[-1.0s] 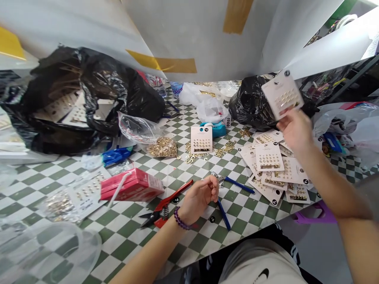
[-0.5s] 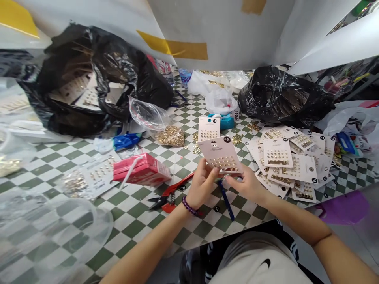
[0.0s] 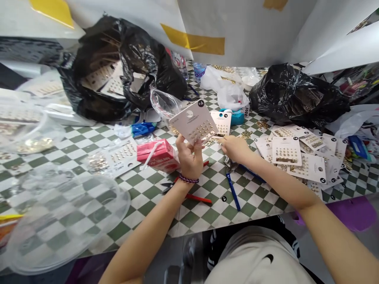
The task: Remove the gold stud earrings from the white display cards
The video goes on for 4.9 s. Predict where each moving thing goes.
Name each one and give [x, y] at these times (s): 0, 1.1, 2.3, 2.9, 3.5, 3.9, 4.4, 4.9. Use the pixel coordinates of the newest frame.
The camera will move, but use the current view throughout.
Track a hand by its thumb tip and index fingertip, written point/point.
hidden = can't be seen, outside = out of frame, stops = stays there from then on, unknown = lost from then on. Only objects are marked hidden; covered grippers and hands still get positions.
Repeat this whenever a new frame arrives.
white display card with gold earrings: [194, 123] [227, 140] [230, 144] [236, 146] [235, 146] [211, 130] [201, 127] [203, 128]
left hand: [200, 140]/[186, 132] [225, 154]/[220, 140] [230, 158]/[225, 143] [227, 158]/[227, 146] [232, 161]/[229, 147] [213, 142]/[204, 133] [204, 138]/[194, 131] [207, 138]/[197, 132]
right hand: [224, 146]/[221, 146] [235, 151]/[237, 149] [233, 157]/[228, 156] [230, 159]/[227, 161] [231, 159]/[228, 158] [238, 149]/[234, 146] [225, 144]/[221, 144] [224, 145]/[223, 146]

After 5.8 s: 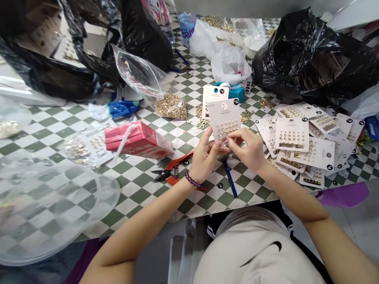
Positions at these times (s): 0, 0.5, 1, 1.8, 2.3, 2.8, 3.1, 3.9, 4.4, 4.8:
white display card with gold earrings: [225, 121] [227, 126] [227, 125] [230, 127] [225, 129] [238, 135] [240, 139] [243, 142] [191, 121] [195, 121]
left hand: [223, 141]/[213, 123] [224, 145]/[215, 128] [223, 147]/[218, 128] [223, 148]/[220, 131] [224, 144]/[220, 130] [222, 140]/[227, 136] [227, 144]/[226, 143] [227, 146]/[225, 149] [210, 139]/[206, 137] [211, 139]/[209, 136]
right hand: [231, 137]/[229, 141] [231, 142]/[229, 146] [231, 143]/[229, 147] [229, 144]/[227, 145] [227, 145]/[222, 141] [248, 141]/[248, 127] [247, 147]/[246, 141] [246, 155]/[242, 142] [275, 108]/[271, 107] [264, 106]/[262, 108]

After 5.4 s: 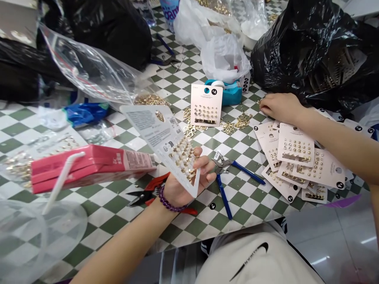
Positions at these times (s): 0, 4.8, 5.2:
white display card with gold earrings: [167, 144] [196, 196] [195, 173]
left hand: [192, 166]/[192, 154] [225, 168]/[227, 180] [230, 174]/[226, 184]
right hand: [263, 109]/[263, 109] [227, 178]/[226, 177] [229, 176]/[228, 173]

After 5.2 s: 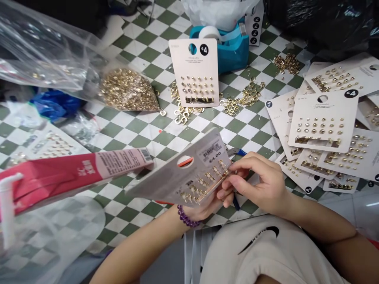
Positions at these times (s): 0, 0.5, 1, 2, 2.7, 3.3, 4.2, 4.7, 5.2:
white display card with gold earrings: [189, 174] [272, 211] [256, 211] [235, 205] [237, 204] [236, 207] [233, 203] [231, 200] [235, 202]
left hand: [233, 175]/[230, 181] [230, 169]/[227, 169] [229, 180]/[221, 175] [228, 187]/[227, 189] [234, 188]/[227, 190] [225, 188]/[220, 202] [230, 185]/[225, 201] [230, 182]/[220, 200] [232, 184]/[224, 199]
right hand: [232, 175]/[232, 173] [236, 168]/[241, 174] [238, 176]/[237, 176] [238, 178]/[236, 179] [238, 189]/[239, 187] [238, 188]/[240, 189] [236, 190]/[242, 193] [235, 188]/[237, 190] [236, 188]/[239, 189]

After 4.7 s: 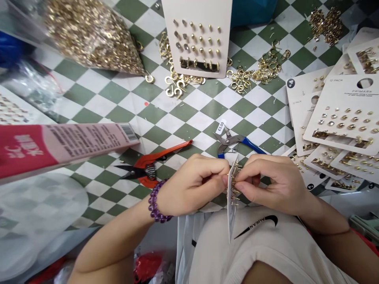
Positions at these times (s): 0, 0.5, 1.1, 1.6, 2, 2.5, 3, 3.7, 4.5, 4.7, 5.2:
white display card with gold earrings: [231, 197] [235, 200] [235, 195] [240, 193] [240, 190] [238, 190] [238, 189] [236, 186] [235, 188] [236, 190] [237, 191]
left hand: [231, 177]/[218, 194] [234, 180]/[223, 195] [237, 173]/[226, 181] [237, 168]/[225, 178] [236, 165]/[226, 176] [235, 160]/[224, 174] [233, 163]/[222, 177] [234, 162]/[228, 176] [234, 162]/[230, 175] [233, 163]/[231, 176] [233, 166]/[224, 182]
right hand: [236, 183]/[239, 186] [238, 183]/[242, 186] [240, 186]/[239, 189] [245, 174]/[238, 172] [281, 192]/[273, 178] [315, 48]/[312, 52] [322, 197]/[304, 188] [244, 168]/[241, 165] [242, 170]/[239, 166] stops

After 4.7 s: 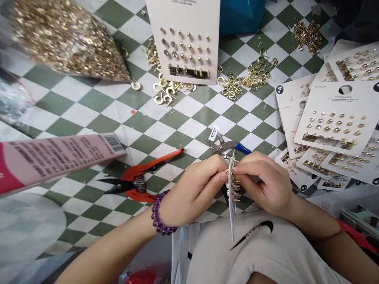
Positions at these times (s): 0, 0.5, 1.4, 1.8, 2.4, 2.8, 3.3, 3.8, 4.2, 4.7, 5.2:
white display card with gold earrings: [232, 198] [233, 199] [234, 198] [233, 197] [231, 200] [231, 199] [236, 203] [237, 208] [235, 210] [237, 206] [239, 205]
left hand: [228, 171]/[226, 184] [227, 174]/[219, 191] [231, 174]/[216, 191] [230, 173]/[217, 192] [231, 176]/[221, 191] [232, 180]/[226, 192] [232, 187]/[224, 199] [226, 181]/[224, 194] [228, 185]/[223, 198] [234, 180]/[230, 192] [235, 183]/[230, 193]
right hand: [237, 176]/[233, 175] [238, 177]/[234, 175] [238, 177]/[234, 176] [237, 176]/[232, 175] [237, 178]/[233, 176] [238, 181]/[236, 180] [239, 187]/[239, 186] [239, 182]/[240, 186] [238, 188]/[239, 191] [239, 180]/[239, 184] [242, 181]/[241, 182]

